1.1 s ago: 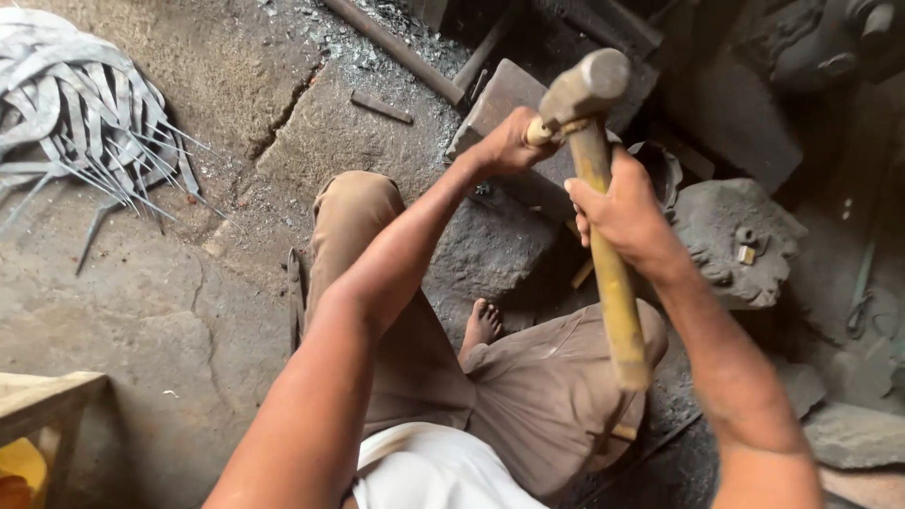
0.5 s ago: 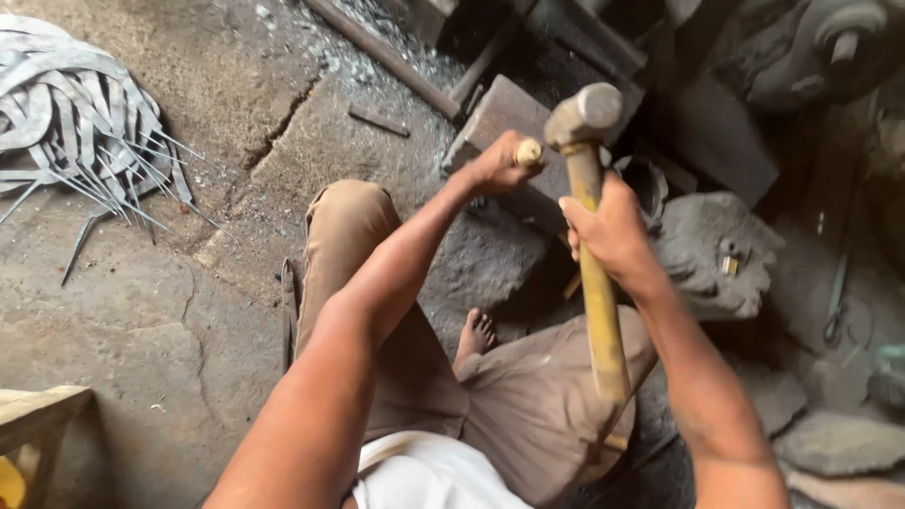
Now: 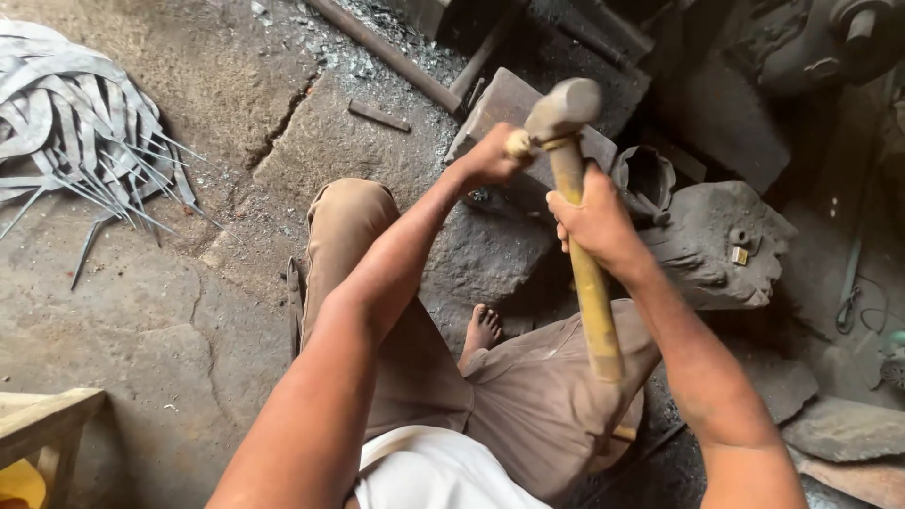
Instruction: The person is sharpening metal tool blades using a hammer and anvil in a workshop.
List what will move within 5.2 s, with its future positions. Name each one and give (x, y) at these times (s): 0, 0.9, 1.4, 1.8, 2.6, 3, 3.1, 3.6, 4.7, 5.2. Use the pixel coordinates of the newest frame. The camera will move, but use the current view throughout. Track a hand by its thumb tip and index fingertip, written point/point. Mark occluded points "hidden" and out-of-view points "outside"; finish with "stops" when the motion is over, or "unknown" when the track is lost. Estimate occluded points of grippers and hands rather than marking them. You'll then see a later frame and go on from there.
sledgehammer with yellow handle: (577, 209) (670, 145) (614, 251) (720, 399) (666, 403) (620, 374) (620, 378) (661, 392) (793, 253) (583, 272)
sickle with wooden handle: (518, 144) (509, 145) (511, 130) (543, 154) (488, 194) stops
short dark metal punch: (379, 116) (379, 116) (379, 116) (379, 116) (379, 116) (438, 104) (454, 101) (538, 84) (539, 120) (431, 151)
left hand: (534, 151)/(523, 157) (527, 155)/(509, 161) (536, 140)/(514, 147) (557, 107)/(557, 122) (417, 104)/(404, 117) (354, 79)/(334, 83) (360, 81)/(350, 84) (510, 82)/(523, 86) (530, 133)/(535, 122) (440, 72)/(442, 67)
right hand: (562, 193)/(578, 185) (632, 131)/(653, 126) (586, 237)/(597, 228) (665, 367)/(691, 366) (637, 387)/(669, 384) (618, 378)/(642, 377) (617, 377)/(643, 373) (590, 377)/(606, 371) (700, 216)/(688, 229) (560, 269)/(569, 270)

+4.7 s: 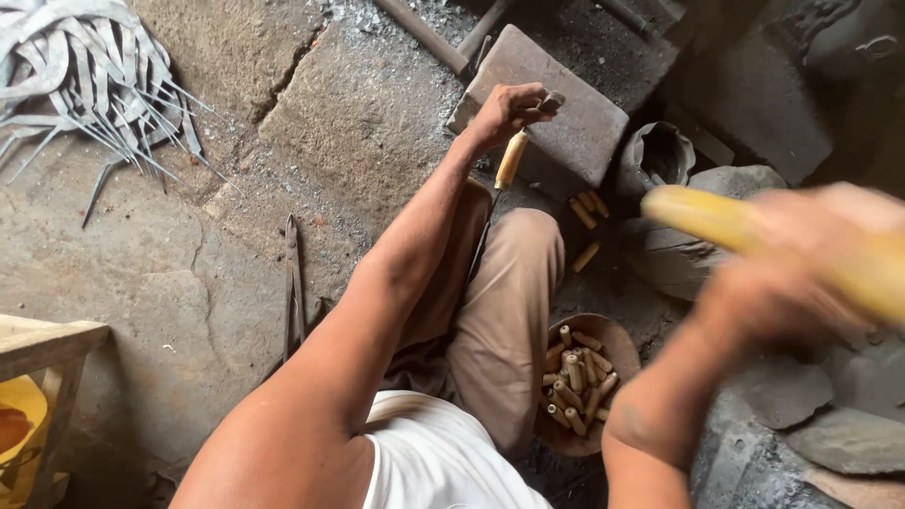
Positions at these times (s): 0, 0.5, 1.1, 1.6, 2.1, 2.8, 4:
sledgehammer with yellow handle: (820, 257) (592, 267) (703, 185) (551, 166) (599, 183) (577, 213) (589, 211)
sickle with wooden handle: (501, 184) (501, 184) (516, 169) (520, 158) (532, 154) (537, 153) (539, 162)
short dark metal punch: (546, 103) (426, 135) (296, 169) stops
left hand: (545, 118)/(550, 106) (453, 52)/(455, 46) (524, 168)/(509, 168) (525, 159)/(509, 159) (536, 155)/(517, 157) (554, 151)/(534, 159) (543, 165)/(533, 155)
right hand: (715, 212)/(703, 226) (568, 262)/(578, 264) (640, 192)/(655, 196) (532, 178)/(541, 179) (564, 199)/(572, 203) (559, 209)/(568, 214) (582, 179)/(586, 195)

